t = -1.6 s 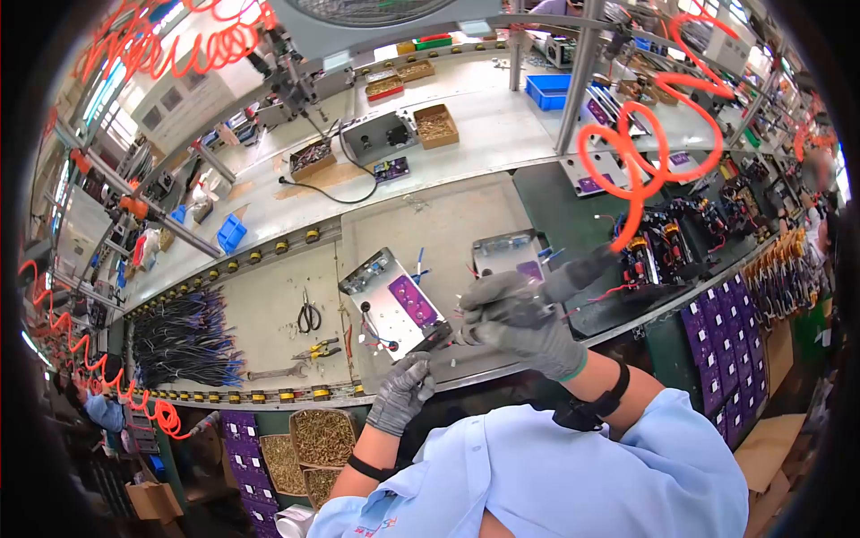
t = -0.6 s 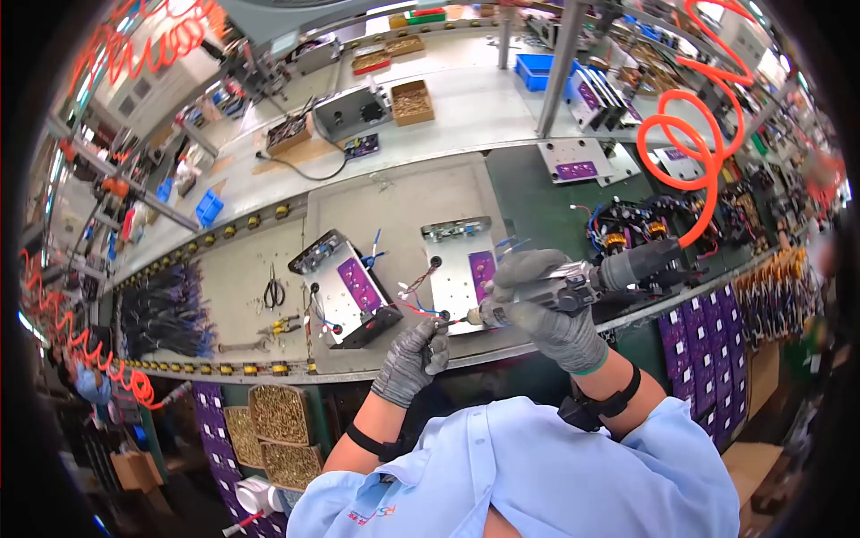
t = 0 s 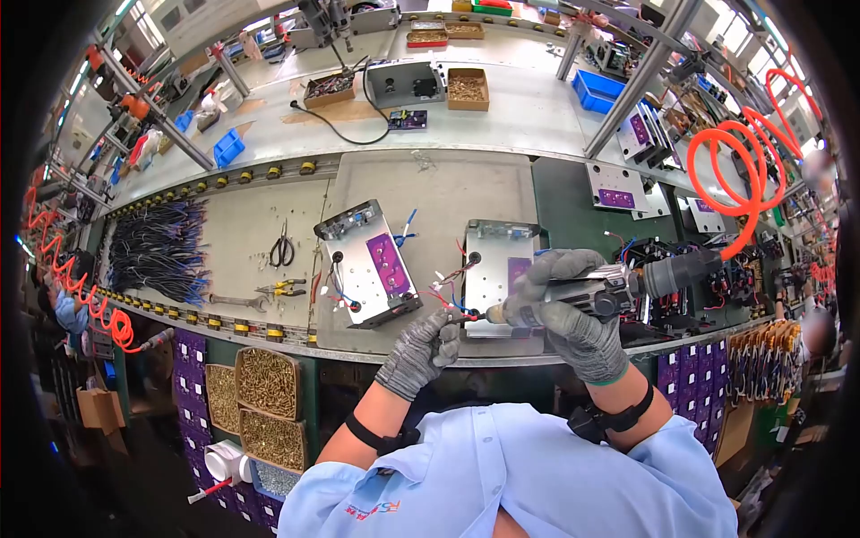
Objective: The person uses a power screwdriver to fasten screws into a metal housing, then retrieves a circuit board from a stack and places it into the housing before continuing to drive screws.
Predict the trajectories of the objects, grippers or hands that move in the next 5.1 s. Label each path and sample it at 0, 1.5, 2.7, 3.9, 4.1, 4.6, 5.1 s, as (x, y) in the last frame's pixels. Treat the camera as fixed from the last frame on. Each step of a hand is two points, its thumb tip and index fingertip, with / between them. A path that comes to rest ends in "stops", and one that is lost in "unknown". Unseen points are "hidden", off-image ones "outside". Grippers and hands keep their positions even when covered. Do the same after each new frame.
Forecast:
pneumatic screwdriver with orange hose: (607, 289) (601, 318) (530, 253) (527, 253) (512, 248) (513, 259) (627, 297)
left hand: (438, 308)/(453, 316) (452, 310)/(465, 318) (479, 335)/(459, 342) (478, 337)/(459, 342) (474, 335)/(464, 337) (435, 347)/(440, 336) (460, 334)/(463, 330)
right hand: (549, 318)/(561, 271) (534, 339)/(548, 303) (491, 267)/(498, 239) (484, 267)/(488, 240) (483, 269)/(482, 246) (485, 273)/(483, 247) (575, 315)/(580, 277)

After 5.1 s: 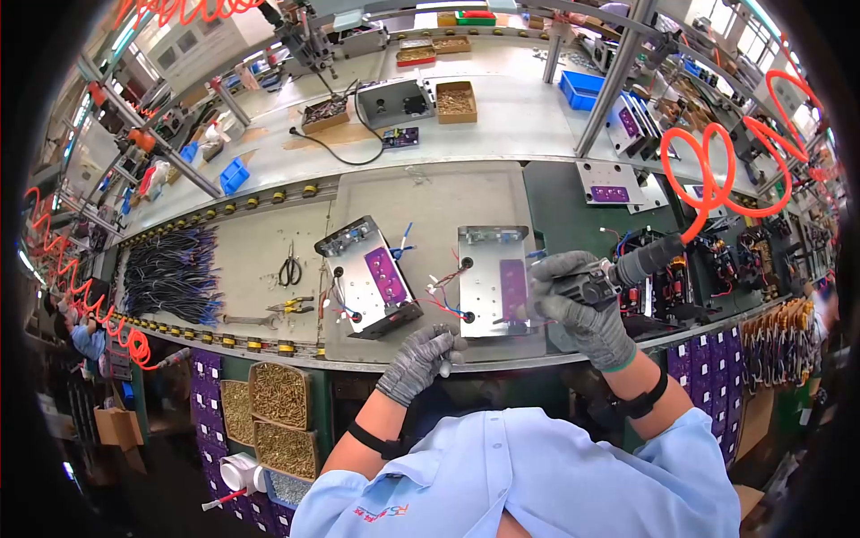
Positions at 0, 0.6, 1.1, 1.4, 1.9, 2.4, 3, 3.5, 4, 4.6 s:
pneumatic screwdriver with orange hose: (598, 282) (578, 278) (561, 285) (566, 271) (526, 272) (495, 304) (598, 223) (545, 244) (554, 255) (571, 270)
left hand: (450, 335)/(455, 332) (441, 315)/(447, 335) (441, 310)/(443, 329) (444, 305)/(446, 326) (421, 335)/(425, 351) (437, 348)/(440, 347) (412, 358)/(421, 359) (347, 493)/(343, 486) (283, 495)/(293, 494) (262, 434)/(269, 439)
right hand: (545, 305)/(549, 268) (530, 299)/(529, 262) (506, 307)/(511, 271) (511, 300)/(514, 261) (487, 292)/(490, 267) (465, 318)/(464, 298) (564, 254)/(569, 230) (553, 260)/(556, 246) (556, 268)/(563, 246) (585, 351)/(593, 335)

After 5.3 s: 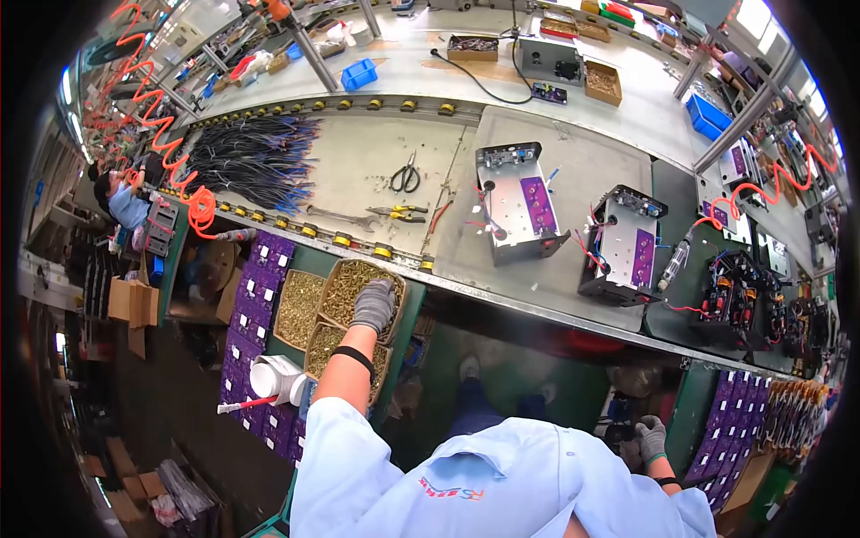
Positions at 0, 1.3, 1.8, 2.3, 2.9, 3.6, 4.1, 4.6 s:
purple circuit board: hidden (723, 389) (727, 389) (688, 320) (534, 190) (546, 190) (522, 206) (517, 209)
purple circuit board: hidden (714, 420) (723, 419) (718, 353) (584, 188) (639, 192) (667, 251) (630, 251)
left hand: (390, 292)/(386, 288) (669, 399)/(665, 390) (660, 395)/(654, 388) (691, 347)/(682, 331) (552, 211)/(540, 195) (532, 224)/(523, 189) (504, 233)/(498, 207) (465, 238)/(456, 224)
right hand: (638, 425)/(641, 418) (698, 424)/(695, 420) (713, 422)/(713, 418) (715, 385)/(708, 372) (586, 206)/(599, 183) (627, 202)/(641, 186) (658, 254)/(672, 242) (613, 250)/(639, 241)

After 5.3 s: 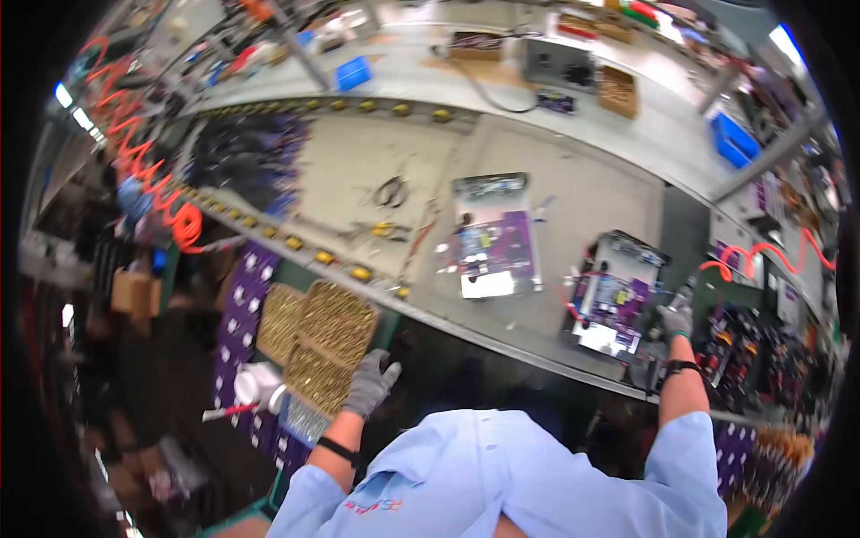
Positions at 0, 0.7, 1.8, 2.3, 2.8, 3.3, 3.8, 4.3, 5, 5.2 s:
pneumatic screwdriver with orange hose: (680, 301) (712, 313) (567, 272) (580, 282) (564, 257) (537, 255) (532, 255) (579, 266) (561, 246) (546, 213)
handful of brass screws: hidden hidden hidden hidden hidden (273, 359) hidden hidden (293, 362) hidden
left hand: (395, 365)/(384, 353) (343, 320)/(343, 316) (341, 327)/(334, 326) (347, 325)/(341, 325) (336, 319)/(333, 323) (261, 351)/(270, 352) (331, 374)/(328, 374) (309, 381)/(317, 384) (285, 348)/(298, 347) (324, 289)/(347, 289)
right hand: (660, 308)/(677, 309) (718, 292)/(722, 266) (550, 266)/(562, 224) (565, 276)/(573, 236) (535, 274)/(548, 233) (508, 270)/(523, 230) (501, 272)/(510, 233) (551, 272)/(551, 243) (543, 238)/(544, 225) (515, 216)/(522, 200)

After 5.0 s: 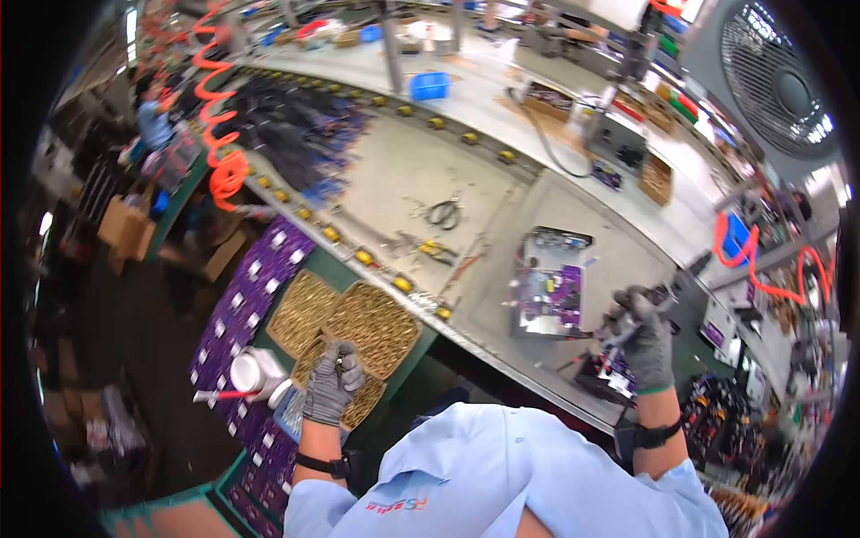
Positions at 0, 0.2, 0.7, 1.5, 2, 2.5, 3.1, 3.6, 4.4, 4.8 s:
pneumatic screwdriver with orange hose: (648, 307) (659, 285) (684, 314) (697, 295) (694, 287) (707, 290) (691, 301) (672, 301) (657, 292) (644, 288)
left hand: (336, 347)/(350, 348) (433, 298)/(452, 304) (532, 290)/(534, 302) (554, 293)/(554, 303) (558, 284)/(560, 299) (572, 279)/(577, 294) (544, 318)/(537, 297) (544, 314)/(539, 294) stops
right hand: (641, 299)/(635, 289) (644, 282)/(638, 270) (669, 307)/(669, 293) (677, 286)/(680, 269) (674, 278)/(676, 261) (683, 283)/(687, 264) (671, 290)/(674, 275) (646, 291)/(652, 278) (628, 285)/(638, 271) (611, 284)/(618, 267)

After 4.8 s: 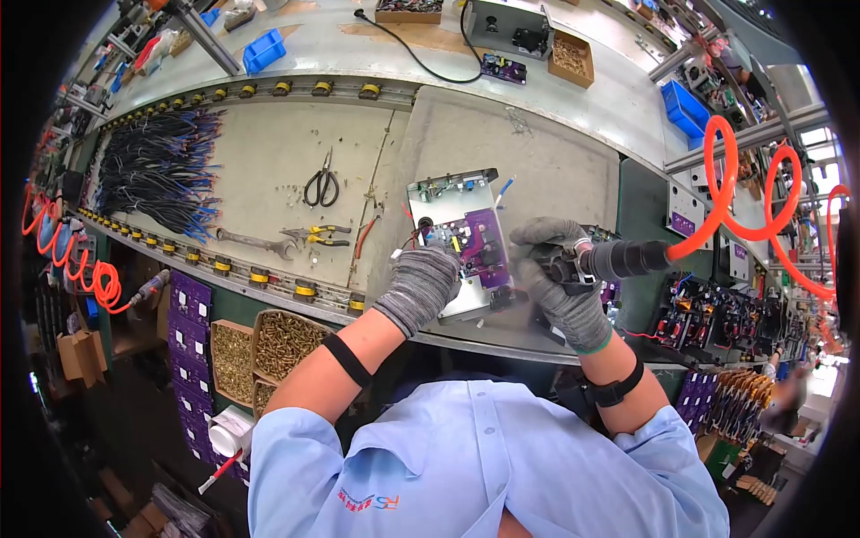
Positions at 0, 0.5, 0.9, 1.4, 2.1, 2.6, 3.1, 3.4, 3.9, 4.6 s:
pneumatic screwdriver with orange hose: (578, 262) (559, 273) (625, 322) (596, 350) (649, 334) (668, 341) (628, 284) (585, 264) (531, 260) (516, 280)
handful of brass screws: hidden hidden (415, 309) (422, 316) hidden hidden (408, 318) (387, 335) hidden hidden
left hand: (454, 284)/(444, 264) (458, 290)/(442, 260) (387, 257)/(423, 284) (403, 271)/(440, 291) (435, 294)/(449, 290) (450, 286)/(464, 288) (418, 289)/(432, 298) (392, 307)/(405, 307) (413, 306)/(419, 313) (419, 314)/(426, 305)
right hand: (524, 266)/(529, 238) (510, 277)/(517, 243) (554, 340)/(573, 270) (512, 369)/(535, 299) (583, 347)/(599, 271) (602, 348)/(629, 280) (579, 283)/(597, 241) (528, 265)/(543, 230) (471, 270)/(475, 246) (461, 287)/(466, 255)

